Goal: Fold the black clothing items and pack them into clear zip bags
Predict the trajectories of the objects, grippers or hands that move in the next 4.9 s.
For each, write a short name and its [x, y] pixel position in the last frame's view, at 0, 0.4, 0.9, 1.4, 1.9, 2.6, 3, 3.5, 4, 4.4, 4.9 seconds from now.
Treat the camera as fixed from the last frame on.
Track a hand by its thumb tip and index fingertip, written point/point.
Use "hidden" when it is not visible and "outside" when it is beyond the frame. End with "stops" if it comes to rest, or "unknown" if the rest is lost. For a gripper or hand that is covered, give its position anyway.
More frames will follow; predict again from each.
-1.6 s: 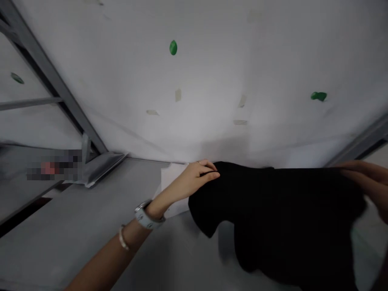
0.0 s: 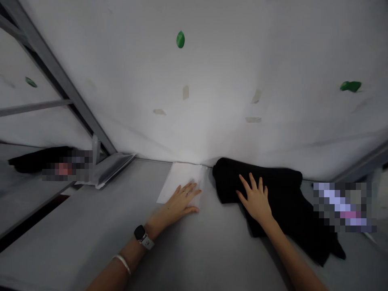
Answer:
black T-shirt with red logo: hidden hidden hidden hidden hidden hidden hidden hidden hidden [215, 189] [220, 202]
clear zip bag: [112, 169] [112, 169] [112, 169] [112, 169] [110, 168] [203, 186] [205, 193] [210, 195] [211, 191] [213, 192] [208, 196]
left hand: [199, 210]/[202, 193] [171, 181]/[167, 173] [178, 185]/[178, 176] [155, 181]/[155, 171] [112, 173]/[113, 167] [199, 192]/[204, 185] [204, 203]/[200, 204] [210, 212]/[211, 217] [205, 202]/[209, 206] [192, 188]/[195, 190] [205, 200]/[208, 201]
right hand: [239, 190]/[241, 175] [240, 189]/[242, 175] [193, 199]/[198, 182] [190, 198]/[193, 186] [190, 198]/[191, 188] [221, 194]/[218, 183] [222, 201]/[218, 192] [215, 218]/[209, 218] [227, 197]/[225, 197] [240, 191]/[236, 189] [227, 204]/[222, 192]

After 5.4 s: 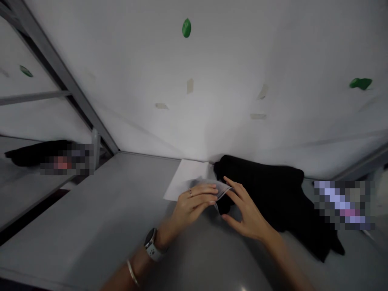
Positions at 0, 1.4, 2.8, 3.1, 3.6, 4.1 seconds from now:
black T-shirt with red logo: [224, 204] [227, 205] [244, 222] [235, 210] [226, 213] [222, 214]
clear zip bag: [212, 192] [219, 201] [184, 181] [189, 181] [192, 182] [191, 179]
left hand: [212, 202]/[220, 200] [211, 209]/[221, 196] [162, 173]/[169, 163] [162, 183]/[174, 178] [175, 192]/[187, 185] [204, 201]/[215, 186]
right hand: [224, 213]/[220, 189] [229, 204]/[222, 194] [255, 210]/[238, 205] [244, 205]/[233, 200] [242, 209]/[228, 201] [241, 212]/[224, 201]

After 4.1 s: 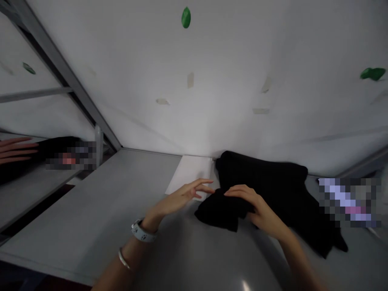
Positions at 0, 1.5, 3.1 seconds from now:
black T-shirt with red logo: [223, 209] [202, 196] [272, 196]
left hand: [205, 196]/[216, 182] [173, 169]/[173, 161] [236, 150]/[239, 144]
right hand: [242, 208]/[225, 197] [233, 231]/[230, 224] unknown

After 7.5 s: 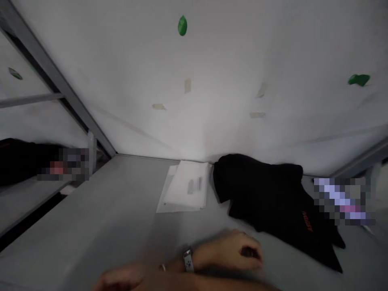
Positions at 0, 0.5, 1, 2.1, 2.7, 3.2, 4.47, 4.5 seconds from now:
black T-shirt with red logo: [271, 203] [271, 203] [271, 203] [271, 203] [287, 198] [292, 200] [257, 207] [256, 207]
clear zip bag: [188, 185] [188, 182] [188, 182] [163, 178] stops
stack of clear zip bags: [169, 194] [171, 194] [185, 185] [161, 181] stops
left hand: [262, 264]/[263, 271] [209, 191]/[209, 179] [207, 191]/[210, 177] [182, 182]/[188, 173] [181, 181]/[187, 173] [190, 179]/[196, 172] [200, 168]/[195, 172] [200, 170]/[196, 172]

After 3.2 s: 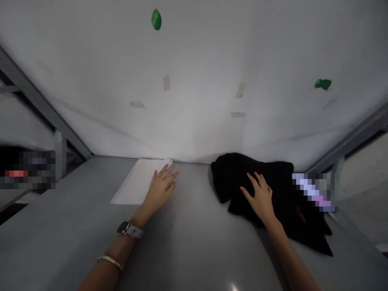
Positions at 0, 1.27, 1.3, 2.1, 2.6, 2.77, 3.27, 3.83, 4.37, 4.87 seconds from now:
black T-shirt with red logo: [270, 196] [236, 206] [236, 206] [236, 208] [211, 228] [209, 212] [197, 202] [210, 207] [211, 234] [202, 243]
left hand: [172, 181]/[179, 173] [180, 170]/[175, 174] [180, 172]/[176, 174] [182, 176]/[183, 180] [144, 170]/[145, 173] [157, 168]/[158, 170] [131, 164]/[137, 162] [160, 167]/[160, 170] [138, 213]/[148, 218] [140, 221]/[149, 217]
right hand: [242, 186]/[247, 175] [256, 183]/[255, 168] [256, 184]/[254, 168] [262, 181]/[262, 182] [250, 185]/[249, 185] [229, 184]/[229, 180] [256, 183]/[254, 179] [236, 176]/[232, 176] [250, 242]/[237, 235] [247, 267]/[235, 236]

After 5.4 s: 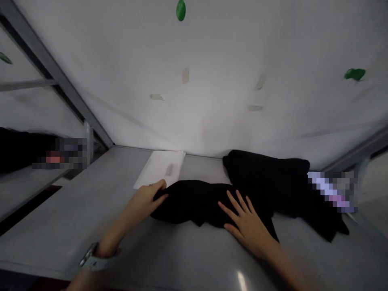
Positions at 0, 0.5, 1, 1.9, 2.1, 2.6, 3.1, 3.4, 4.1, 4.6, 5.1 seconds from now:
black T-shirt with red logo: [212, 204] [218, 199] [223, 198] [222, 202] [223, 202] [206, 192] [212, 194] [215, 195] [216, 203] [215, 200] [215, 200]
clear zip bag: [161, 169] [161, 169] [161, 169] [161, 169] [161, 169] [161, 169] [161, 169] [161, 169] [161, 169] [160, 169] [170, 164]
left hand: [166, 194]/[164, 194] [180, 172]/[179, 161] [220, 189]/[227, 187] [200, 182]/[193, 176] [202, 183]/[196, 175] [195, 175]/[201, 161] [238, 188]/[239, 173] [230, 206]/[232, 195] [205, 196]/[207, 202] [171, 170]/[171, 171] [177, 172]/[179, 174]
right hand: [225, 224]/[219, 202] [184, 214]/[190, 189] [226, 184]/[227, 169] [202, 199]/[207, 179] [201, 198]/[208, 179] [211, 193]/[211, 178] [241, 180]/[235, 170] [234, 177]/[230, 164] [205, 199]/[211, 174] [197, 214]/[205, 181] [204, 207]/[206, 181]

